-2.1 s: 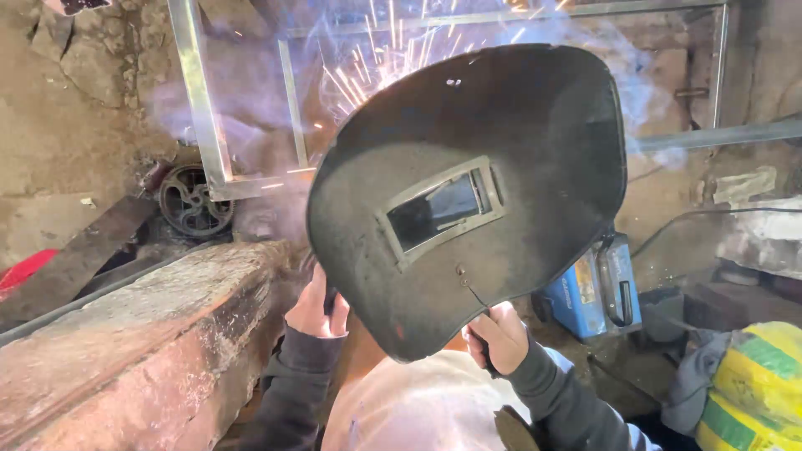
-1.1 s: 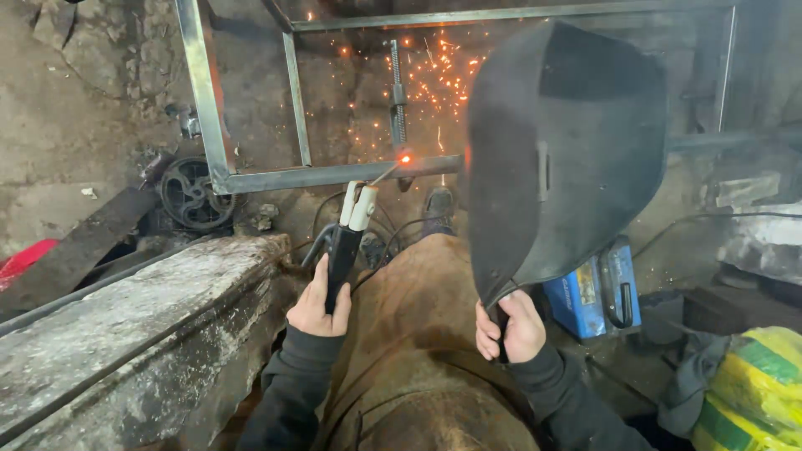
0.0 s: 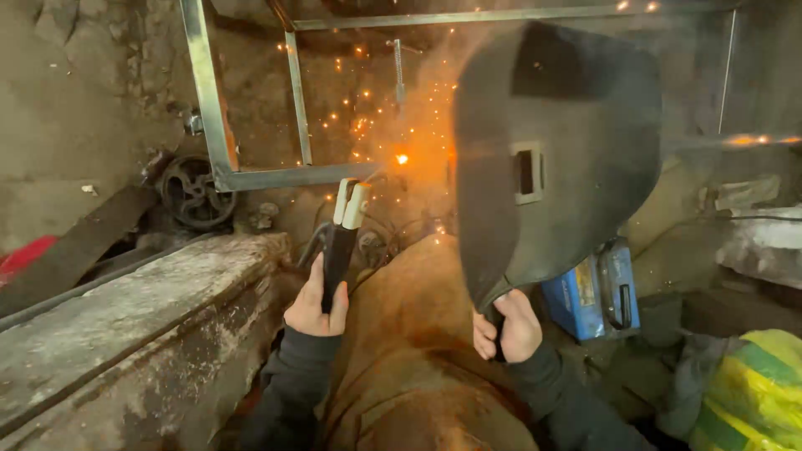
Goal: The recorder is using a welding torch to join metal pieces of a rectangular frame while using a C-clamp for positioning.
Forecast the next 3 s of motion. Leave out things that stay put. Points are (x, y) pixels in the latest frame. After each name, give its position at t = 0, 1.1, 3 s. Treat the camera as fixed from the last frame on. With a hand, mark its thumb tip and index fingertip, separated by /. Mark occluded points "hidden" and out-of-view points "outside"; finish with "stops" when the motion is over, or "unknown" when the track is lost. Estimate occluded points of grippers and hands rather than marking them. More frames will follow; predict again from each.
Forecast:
black and cream electrode holder with rod and cable: (342, 241) (336, 269) hidden
black handheld welding shield: (551, 157) (477, 185) (491, 230)
right hand: (498, 295)/(481, 306) (470, 307)/(469, 331) (507, 330)/(523, 292)

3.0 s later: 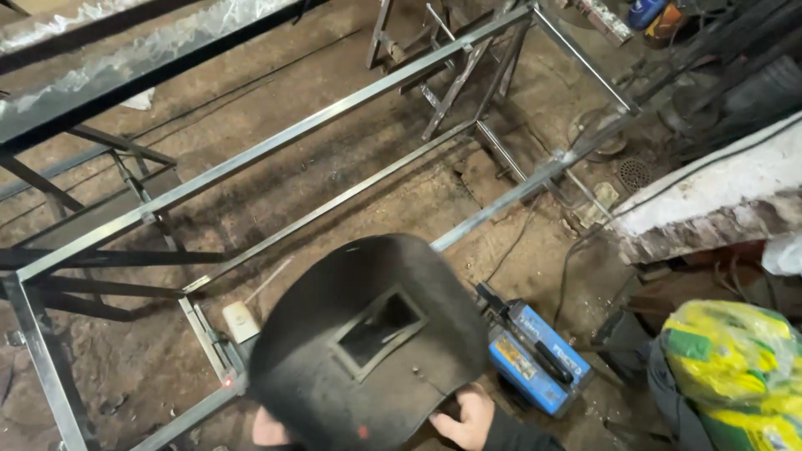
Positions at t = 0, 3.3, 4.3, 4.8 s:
black and cream electrode holder with rod and cable: hidden (372, 258) (532, 68) (484, 114)
black handheld welding shield: (370, 345) hidden (777, 336) outside
right hand: (437, 417)/(427, 374) (462, 387)/(451, 369) (633, 289)/(608, 295) (786, 247)/(756, 238)

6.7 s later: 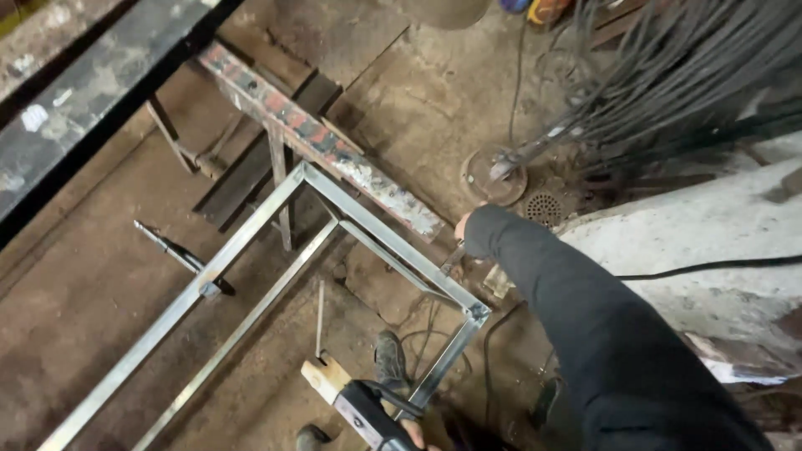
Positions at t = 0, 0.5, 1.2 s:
black and cream electrode holder with rod and cable: (410, 425) (371, 422) (386, 413)
metal welding ground clamp: (454, 257) (475, 266) (467, 258)
right hand: (477, 255)/(468, 244) (482, 284)/(499, 268) (566, 434)/(526, 424)

